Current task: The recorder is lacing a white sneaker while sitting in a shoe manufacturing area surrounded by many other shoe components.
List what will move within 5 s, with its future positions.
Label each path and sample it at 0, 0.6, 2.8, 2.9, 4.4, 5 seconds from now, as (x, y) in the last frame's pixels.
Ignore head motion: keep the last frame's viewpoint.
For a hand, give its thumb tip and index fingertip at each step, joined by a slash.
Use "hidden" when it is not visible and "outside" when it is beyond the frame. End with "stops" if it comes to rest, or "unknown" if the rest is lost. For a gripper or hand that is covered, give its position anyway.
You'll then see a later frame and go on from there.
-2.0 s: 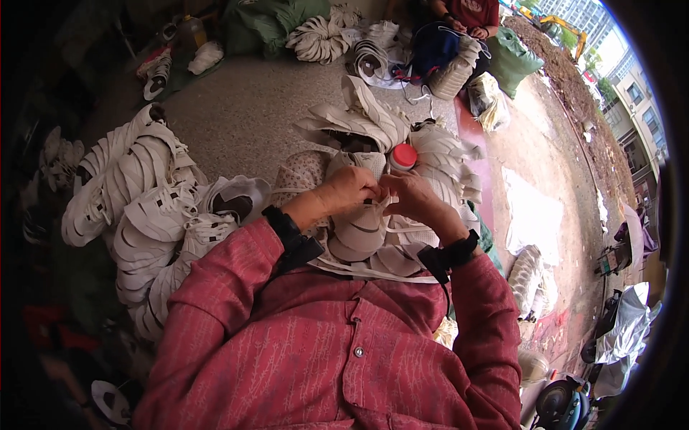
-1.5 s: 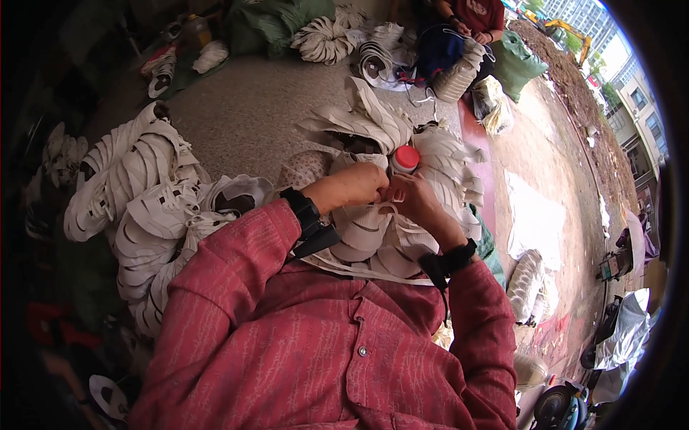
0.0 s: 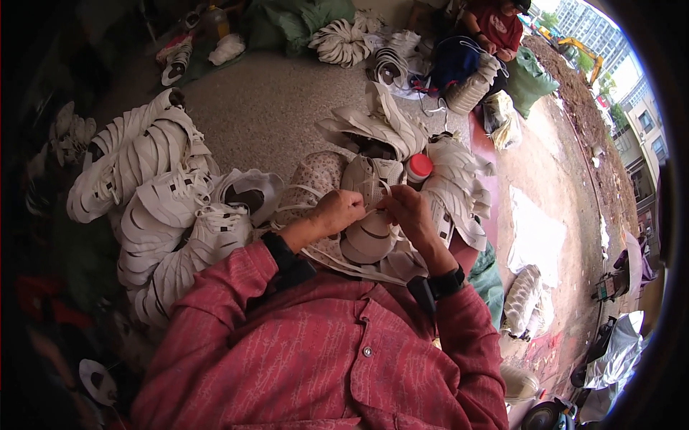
white shoelace: (375, 209) (391, 204) (360, 213) (360, 213) (389, 179) (377, 199)
left hand: (361, 208)/(357, 211) (364, 199)/(372, 183) (357, 205)/(356, 199) (357, 205)/(356, 199) (383, 158)/(386, 156) (383, 276)/(386, 257)
right hand: (387, 197)/(386, 196) (415, 172)/(410, 177) (368, 204)/(370, 207) (368, 204)/(370, 207) (394, 153)/(391, 150) (414, 157)/(408, 165)

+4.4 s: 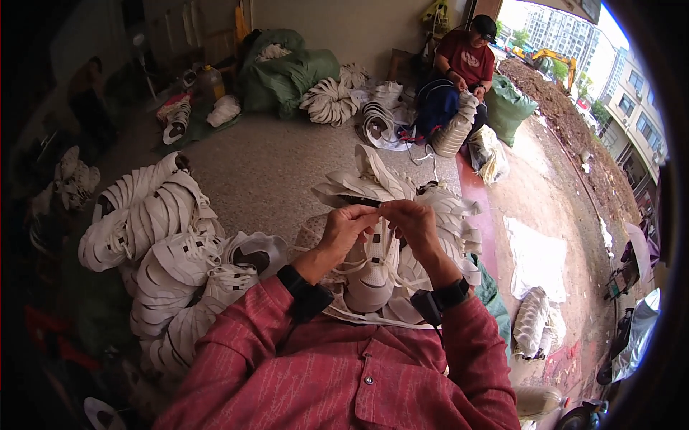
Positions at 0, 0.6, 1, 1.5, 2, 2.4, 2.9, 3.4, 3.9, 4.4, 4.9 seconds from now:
white shoelace: (383, 234) (374, 253) (462, 210) (464, 184) (389, 245) (371, 251) (384, 260) (384, 261) (386, 260) (383, 262) (317, 212)
left hand: (377, 216)/(379, 214) (387, 320)/(388, 303) (389, 327)/(393, 299) (375, 261)/(377, 258) (335, 203)/(341, 212) (281, 252)/(267, 257) (384, 248)/(385, 245) (382, 254)/(383, 251) (382, 252)/(384, 251) (381, 244)/(381, 242) (220, 143)/(212, 136)
right hand: (385, 211)/(383, 208) (403, 212)/(399, 219) (553, 60)/(547, 58) unknown

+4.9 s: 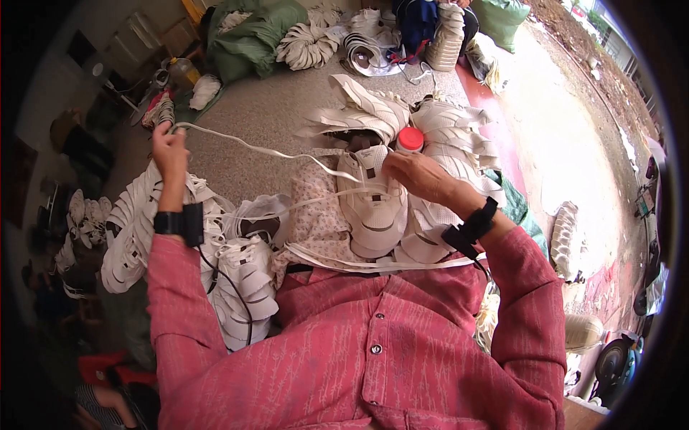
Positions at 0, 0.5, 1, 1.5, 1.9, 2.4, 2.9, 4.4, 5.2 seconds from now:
white shoelace: (307, 159) (367, 188) (371, 182) (359, 189) (358, 188) (356, 193) (360, 198) (390, 186) (404, 180)
left hand: (183, 128)/(176, 125) (348, 203)/(342, 197) (343, 165)/(338, 171) (336, 198)/(349, 209) (223, 175)/(229, 170) (146, 196)/(156, 187) (349, 184)/(350, 190) (365, 203)/(363, 186) (372, 176)/(365, 189)
right hand: (391, 175)/(390, 173) (404, 186)/(406, 195) (400, 187)/(400, 195) (386, 178)/(390, 166) (435, 155)/(426, 143) (552, 205)/(554, 200) (373, 187)/(373, 191) (415, 135)/(415, 135) (617, 130)/(616, 128)

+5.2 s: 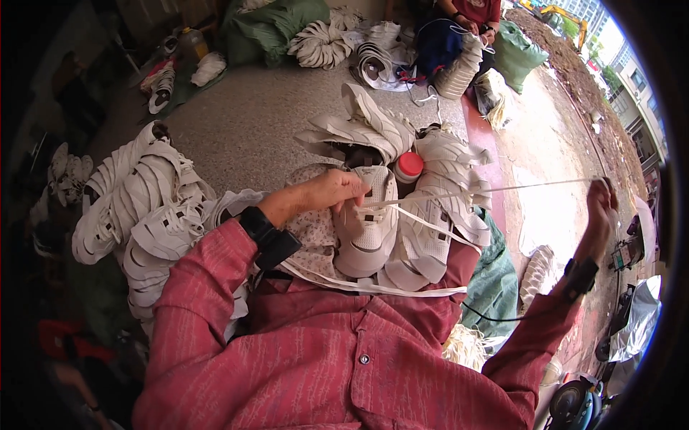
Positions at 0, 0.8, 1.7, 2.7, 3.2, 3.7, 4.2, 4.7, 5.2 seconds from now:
white shoelace: (396, 203) (377, 206) (355, 204) (363, 206) (359, 210) (357, 213) (371, 212) (386, 203) (385, 211)
left hand: (367, 195)/(357, 206) (295, 145)/(302, 146) (272, 181)/(276, 187) (354, 191)/(354, 180) (343, 211)/(338, 202) (341, 210)/(340, 201) (349, 208)/(347, 197) (357, 210)/(350, 207) (376, 203)/(378, 198)
right hand: (609, 190)/(608, 187) (548, 203)/(543, 196) (392, 203)/(394, 201) (390, 197)/(391, 193) (366, 202)/(367, 198) (358, 205)/(358, 201) (375, 172)/(371, 168) (511, 108)/(505, 106) (396, 204)/(385, 187)

